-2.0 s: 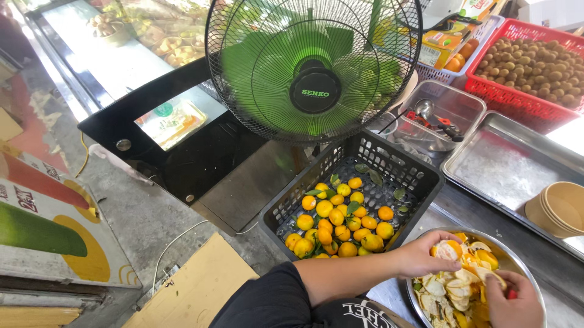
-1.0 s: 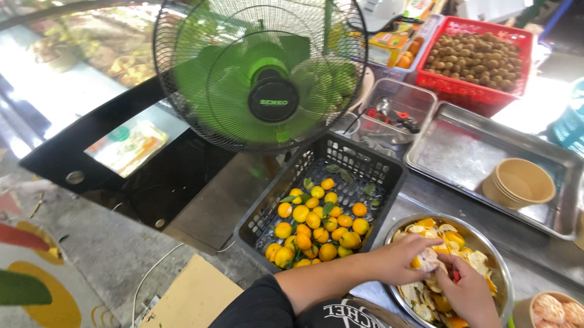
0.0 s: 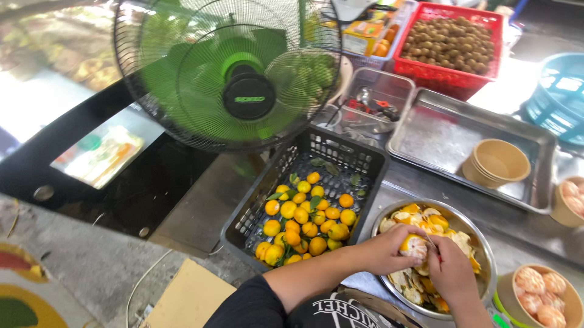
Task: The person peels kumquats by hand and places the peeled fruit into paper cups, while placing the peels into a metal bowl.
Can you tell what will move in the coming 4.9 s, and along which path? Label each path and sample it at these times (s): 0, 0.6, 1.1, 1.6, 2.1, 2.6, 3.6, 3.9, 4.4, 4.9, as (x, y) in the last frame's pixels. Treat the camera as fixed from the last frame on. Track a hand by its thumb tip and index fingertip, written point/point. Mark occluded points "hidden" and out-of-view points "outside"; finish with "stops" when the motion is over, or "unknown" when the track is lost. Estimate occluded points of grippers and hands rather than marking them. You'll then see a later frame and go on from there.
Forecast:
mandarin, peeled bare: (413, 247) (414, 241) (394, 233) (406, 243) (408, 243) (411, 249) (401, 229) (390, 222) stops
small red-handled knife: (435, 252) (449, 252) (464, 251) (453, 253) (442, 255) (442, 255) (441, 255) (427, 250) (405, 242) hidden
left hand: (417, 264)/(421, 233) (413, 249)/(412, 230) (407, 247)/(405, 230) (414, 260)/(417, 238) (414, 258)/(421, 233) (414, 269)/(415, 231) (393, 223)/(405, 221) (380, 207)/(403, 216) (381, 212)/(401, 218) (381, 212)/(400, 218)
right hand: (430, 248)/(430, 241) (438, 243)/(441, 236) (453, 240)/(452, 234) (413, 249)/(415, 233) (431, 248)/(431, 237) (422, 253)/(424, 236) (430, 247)/(428, 235) (435, 241)/(441, 220) (408, 252)/(402, 225) (401, 241)/(399, 222)

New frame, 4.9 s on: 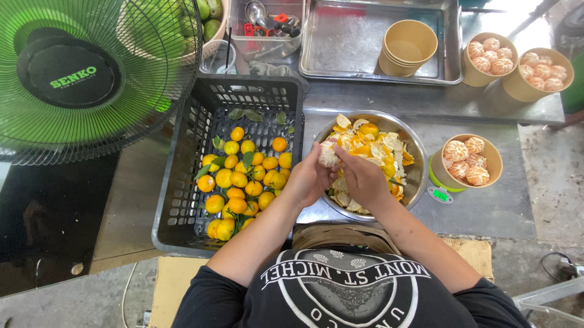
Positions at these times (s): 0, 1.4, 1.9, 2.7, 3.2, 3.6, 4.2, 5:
left hand: (315, 143)/(336, 142) (326, 158)/(322, 143) (327, 160)/(326, 143) (325, 159)/(326, 142) (326, 160)/(327, 142) (326, 158)/(331, 141) (316, 152)/(329, 147) (323, 151)/(341, 156)
right hand: (342, 166)/(334, 148) (348, 173)/(342, 147) (356, 161)/(353, 139) (359, 155)/(351, 135) (351, 171)/(342, 149) (356, 173)/(348, 148) (349, 177)/(339, 152) (355, 165)/(345, 148)

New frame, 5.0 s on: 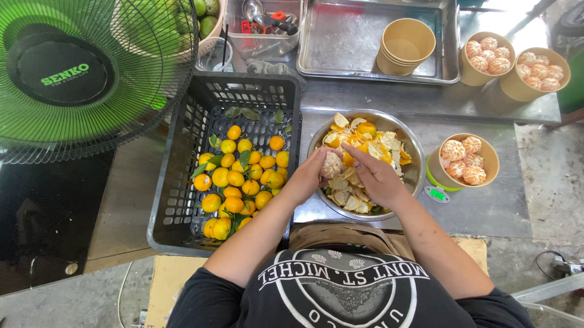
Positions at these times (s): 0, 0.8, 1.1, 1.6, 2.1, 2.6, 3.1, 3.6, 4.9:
mandarin, peeled bare: (330, 164) (327, 167) (328, 167) (334, 157) (341, 158) (344, 163) (342, 155) (371, 144) (476, 154)
small red-handled knife: hidden hidden hidden hidden (372, 168) (379, 169) (386, 170) (393, 170) hidden
left hand: (322, 150)/(340, 155) (321, 150)/(334, 153) (318, 146)/(336, 155) (321, 148)/(334, 143) (340, 165)/(338, 145) (348, 171)/(349, 151) (339, 158)/(341, 137) (330, 155)/(334, 152) (339, 174)/(338, 151)
right hand: (354, 164)/(344, 147) (346, 178)/(331, 160) (348, 168)/(343, 154) (363, 165)/(368, 133) (358, 170)/(358, 144) (372, 161)/(374, 135) (373, 164)/(381, 162) (380, 144)/(381, 144) (465, 162)/(484, 148)

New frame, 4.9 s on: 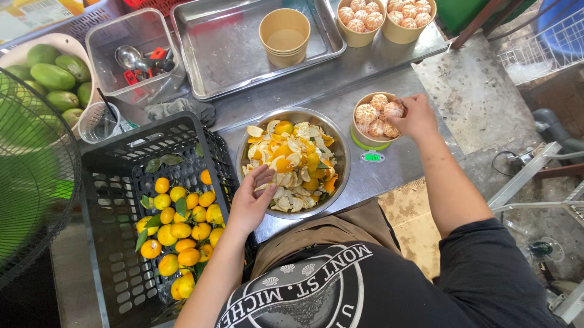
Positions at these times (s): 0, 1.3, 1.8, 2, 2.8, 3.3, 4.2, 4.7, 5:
mandarin, peeled bare: (393, 110) (392, 109) (399, 108) (401, 108) (412, 106) (395, 104) (391, 108) stops
small red-handled knife: hidden hidden (367, 97) (368, 99) (435, 113) (425, 110) (417, 112) (366, 117) (361, 113)
peeled mandarin: (366, 114) (366, 114) (366, 114) (366, 114) (373, 114) (382, 127) (381, 133) stops
left hand: (275, 188)/(267, 166) (254, 180)/(254, 168) (276, 183)/(272, 167) (307, 169)/(304, 152) (368, 124)/(371, 106) (375, 135)/(379, 123) (382, 135)/(376, 124) (318, 138)/(313, 127) (290, 161)/(285, 150)
right hand: (388, 121)/(398, 102) (411, 130)/(415, 115) (373, 112)/(366, 92) (373, 109)/(369, 92) (409, 117)/(419, 104) (403, 114)/(410, 102) (397, 119)/(401, 106) (370, 127)/(367, 116) (367, 123)/(366, 114)

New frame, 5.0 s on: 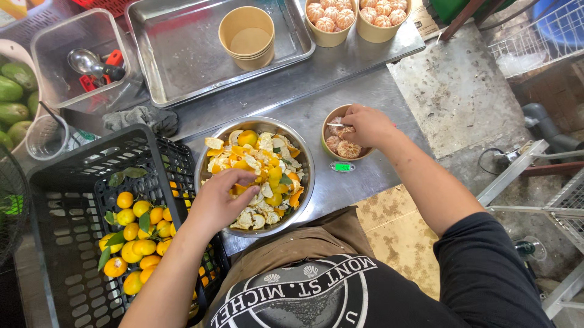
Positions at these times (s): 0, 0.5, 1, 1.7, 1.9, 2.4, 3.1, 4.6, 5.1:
small red-handled knife: (339, 125) (408, 126) (418, 142) (359, 191) hidden hidden hidden hidden hidden
yellow mandarin with leaf: hidden hidden hidden (140, 242) (99, 233) (119, 220) stops
yellow-orange mandarin: hidden hidden hidden hidden hidden hidden (143, 199) (242, 217) (240, 207)
left hand: (257, 191)/(253, 179) (136, 214)/(139, 215) (174, 249)/(160, 231) (128, 250)/(133, 226) (96, 234)/(103, 220) (147, 208)/(141, 199) (131, 207)/(143, 185) (234, 225)/(237, 205) (244, 214)/(243, 193)
right hand: (344, 136)/(343, 125) (388, 126)/(390, 123) (393, 144)/(390, 134) (341, 162)/(320, 153) (327, 199)/(310, 179) (352, 187)/(337, 171) (292, 246)/(270, 222) (266, 216)/(256, 203) (261, 212)/(249, 195)

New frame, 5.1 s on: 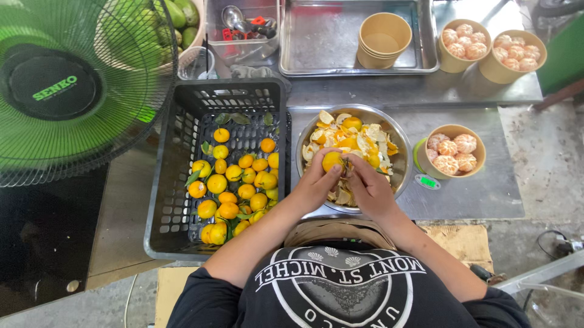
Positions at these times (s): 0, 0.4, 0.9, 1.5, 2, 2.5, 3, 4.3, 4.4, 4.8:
yellow-orange mandarin: (333, 163) (329, 175) (329, 165) (327, 168) (338, 157) (352, 147) (332, 160) (320, 153) (325, 156) (325, 156)
left hand: (336, 169)/(336, 154) (328, 171)/(341, 167) (333, 180)/(333, 150) (327, 172)/(338, 156) (341, 169)/(343, 150) (349, 157)/(357, 140) (338, 175)/(334, 146) (325, 162)/(326, 135) (331, 169)/(328, 139) (332, 171)/(327, 140)
right hand: (352, 173)/(348, 155) (378, 151)/(374, 132) (354, 183)/(341, 157) (355, 190)/(338, 166) (361, 177)/(357, 162) unknown

